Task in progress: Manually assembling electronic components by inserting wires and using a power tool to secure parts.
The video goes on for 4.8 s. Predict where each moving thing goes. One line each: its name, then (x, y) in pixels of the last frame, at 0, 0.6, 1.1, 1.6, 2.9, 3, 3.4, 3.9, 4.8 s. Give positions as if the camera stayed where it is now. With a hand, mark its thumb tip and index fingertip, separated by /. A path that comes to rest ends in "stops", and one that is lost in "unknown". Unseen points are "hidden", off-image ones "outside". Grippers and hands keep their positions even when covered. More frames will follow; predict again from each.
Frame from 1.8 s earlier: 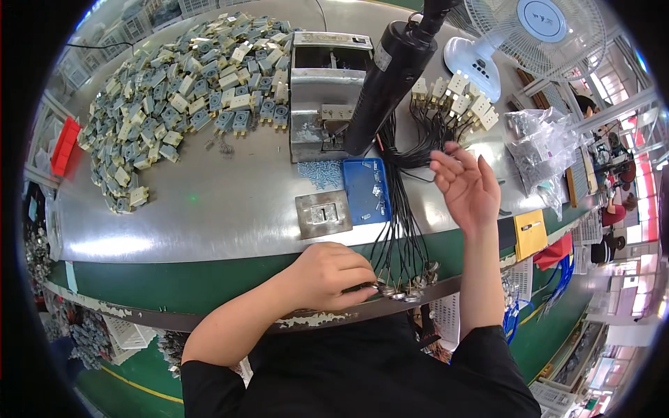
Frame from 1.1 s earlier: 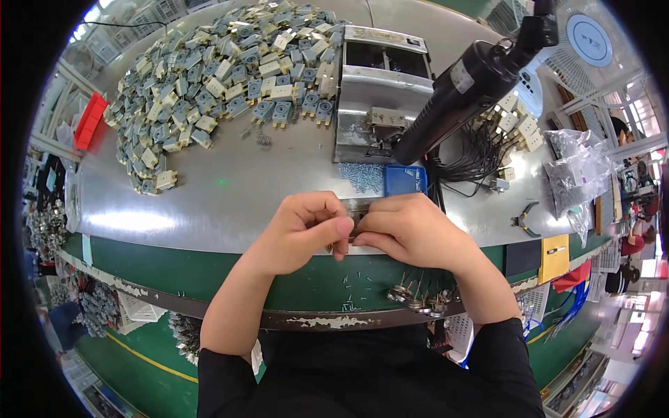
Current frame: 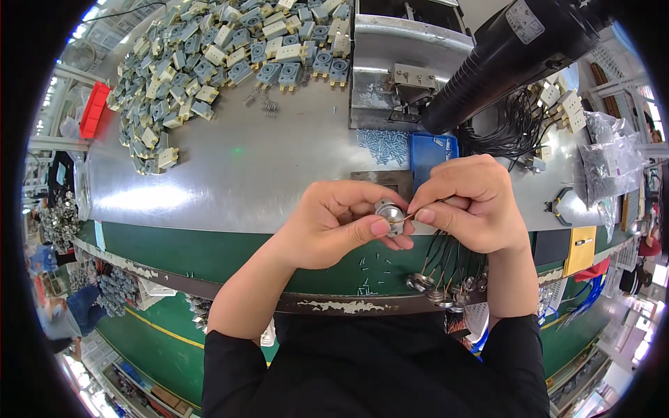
silver disc capsule with black wire: (390, 217) (396, 236) (392, 232) (385, 199) (496, 169) (519, 161) (485, 171) (485, 166) (487, 156)
grey and cream switch housing: (168, 158) (168, 158) (168, 158) (168, 158) hidden hidden (173, 171) (272, 159) (365, 190)
left hand: (387, 223)/(403, 200) (399, 247)/(401, 229) (398, 248)/(398, 228) (378, 190)/(390, 187) (225, 128)/(208, 109) (174, 165)/(166, 140) (178, 175)/(176, 161) (257, 159)/(263, 133) (369, 201)/(353, 186)
right hand: (416, 221)/(415, 210) (397, 238)/(417, 223) (399, 229)/(406, 218) (419, 209)/(389, 184) (460, 188)/(460, 164) (462, 178)/(461, 159) (445, 186)/(445, 165) (439, 200)/(440, 197) (464, 157)/(467, 156)

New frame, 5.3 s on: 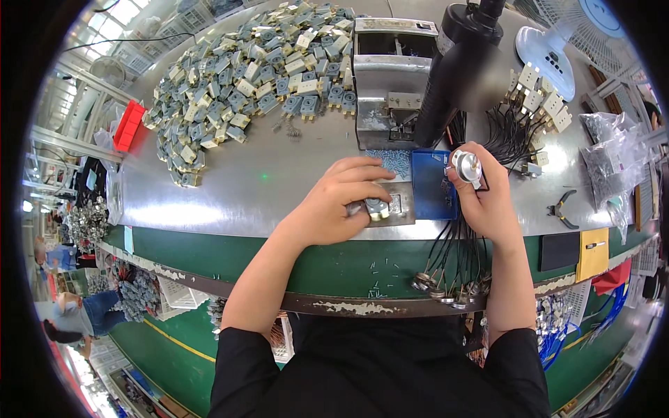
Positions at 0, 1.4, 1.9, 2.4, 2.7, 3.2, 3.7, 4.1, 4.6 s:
silver disc capsule with black wire: (467, 166) (481, 176) (453, 178) (440, 180) (452, 177) (444, 179) (389, 199) stops
small metal spring: hidden hidden (297, 136) (352, 169) (384, 184) (393, 203) hidden hidden hidden
left hand: (363, 207)/(385, 201) (295, 139)/(292, 128) (295, 142)/(293, 137) (340, 162)/(349, 156) (375, 191)/(384, 181) (391, 213)/(391, 197) (392, 214)/(393, 183) (394, 216)/(395, 192) (394, 216)/(397, 193)
right hand: (451, 168)/(453, 163) (455, 175)/(452, 175) (452, 184)/(446, 175) (457, 198)/(453, 194) (467, 190)/(452, 183) (456, 189)/(446, 178) (417, 198)/(410, 189) (415, 201)/(410, 193) (418, 203)/(410, 198)

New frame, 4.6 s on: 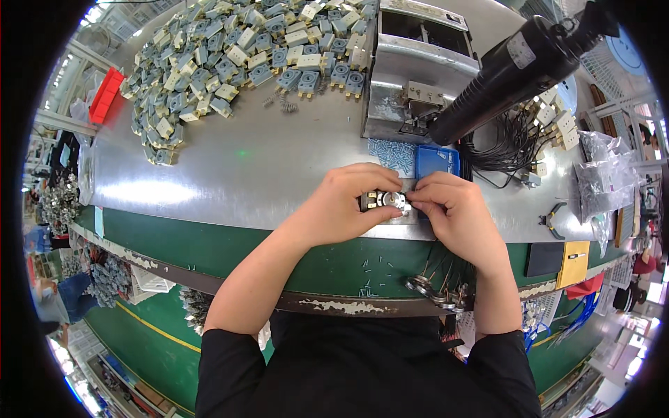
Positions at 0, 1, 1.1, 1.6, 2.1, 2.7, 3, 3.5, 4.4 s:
black electric screwdriver: (505, 78) (505, 78) (505, 78) (505, 78) (505, 78) (505, 78) (506, 62) (509, 36) (509, 41)
right hand: (421, 202)/(413, 197) (421, 184)/(418, 175) (419, 186)/(416, 177) (414, 192)/(411, 182) (412, 196)/(411, 187) (545, 116)/(552, 74) (563, 81)/(459, 29) (573, 50)/outside (570, 56)/(476, 1)

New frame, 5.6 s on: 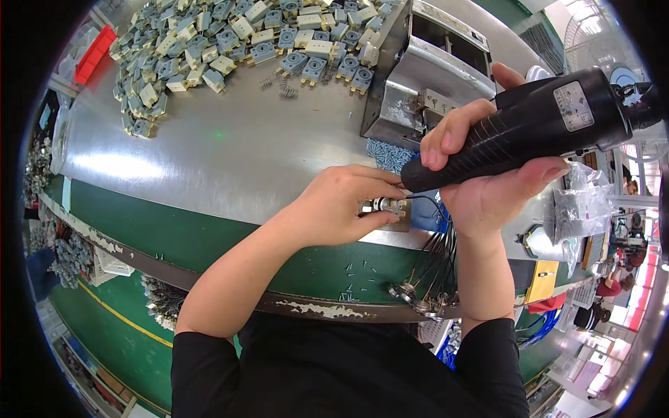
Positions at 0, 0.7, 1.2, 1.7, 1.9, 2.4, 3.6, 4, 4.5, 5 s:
black electric screwdriver: (523, 127) (524, 144) (519, 180) (512, 199) (557, 161) (542, 79) (532, 115) (490, 126) (485, 129) (483, 166)
right hand: (581, 182)/(480, 58) (579, 203)/(479, 79) (558, 258)/(461, 123) (551, 285)/(466, 132) (616, 235)/(540, 65) (599, 104)/(527, 29) (608, 153)/(497, 46) (539, 177)/(441, 64) (532, 182)/(437, 64) (551, 254)/(442, 96)

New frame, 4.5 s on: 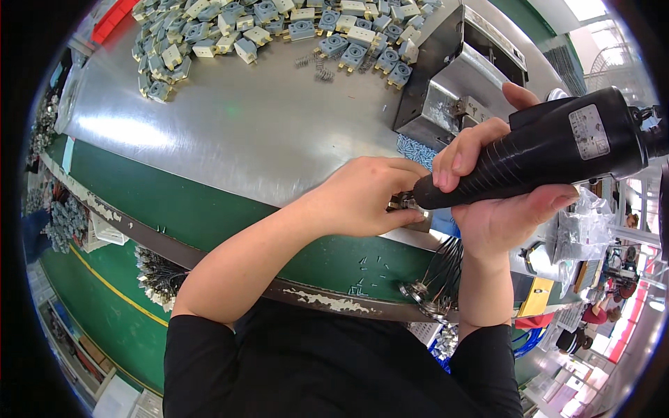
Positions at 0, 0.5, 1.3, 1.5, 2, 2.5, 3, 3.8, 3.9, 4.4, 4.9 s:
silver disc capsule with black wire: (409, 200) (410, 200) (416, 202) (418, 202) (411, 221) (415, 220) (545, 230) hidden hidden hidden hidden
grey and cream switch housing: (402, 201) (402, 201) (402, 201) (402, 201) (402, 219) (405, 218) (540, 227) (577, 198) stops
black electric screwdriver: (533, 148) (528, 182) (526, 178) (566, 161) (564, 140) stops
silver disc capsule with black wire: hidden hidden hidden hidden hidden hidden hidden hidden (475, 296) (422, 220) (407, 198)
left hand: (415, 219)/(420, 196) (416, 220)/(421, 197) (413, 221)/(420, 199) (415, 219)/(424, 195) (408, 232)/(416, 217) (408, 228)/(417, 210) (422, 281)/(441, 237) (404, 298)/(416, 287) (405, 296)/(417, 286) (426, 276)/(437, 206) (411, 204)/(412, 194)
right hand: (581, 207)/(493, 77) (578, 270)/(502, 110) (576, 265)/(493, 94) (624, 261)/(580, 80) (523, 176)/(543, 147) (420, 237)/(429, 209) (540, 218)/(544, 202) (453, 270)/(450, 261) (479, 257)/(480, 249) (440, 214)/(441, 204) (432, 219)/(433, 207)

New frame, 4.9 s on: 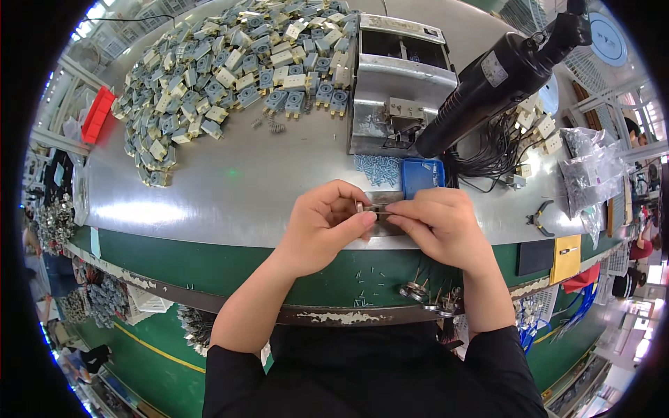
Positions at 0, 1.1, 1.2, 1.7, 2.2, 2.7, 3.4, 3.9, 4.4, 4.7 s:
silver disc capsule with black wire: (365, 210) (387, 242) (389, 241) (389, 234) (377, 210) (387, 218) (382, 214) (488, 211) (526, 204) (504, 217)
grey and cream switch housing: hidden hidden hidden hidden hidden hidden hidden hidden (235, 172) (304, 163)
left hand: (368, 215)/(370, 205) (393, 254)/(398, 240) (392, 252)/(396, 238) (387, 240)/(394, 230) (382, 213)/(386, 201) (385, 225)/(391, 209) (382, 221)/(387, 207) (207, 141)/(212, 121) (237, 177)/(237, 149) (292, 160)/(305, 133)
right hand: (395, 221)/(390, 210) (397, 245)/(412, 227) (397, 242)/(413, 228) (408, 217)/(407, 207) (407, 221)/(387, 199) (410, 222)/(390, 205) (408, 218)/(390, 201) (436, 206)/(432, 186) (449, 181)/(446, 173) (440, 194)/(437, 174)

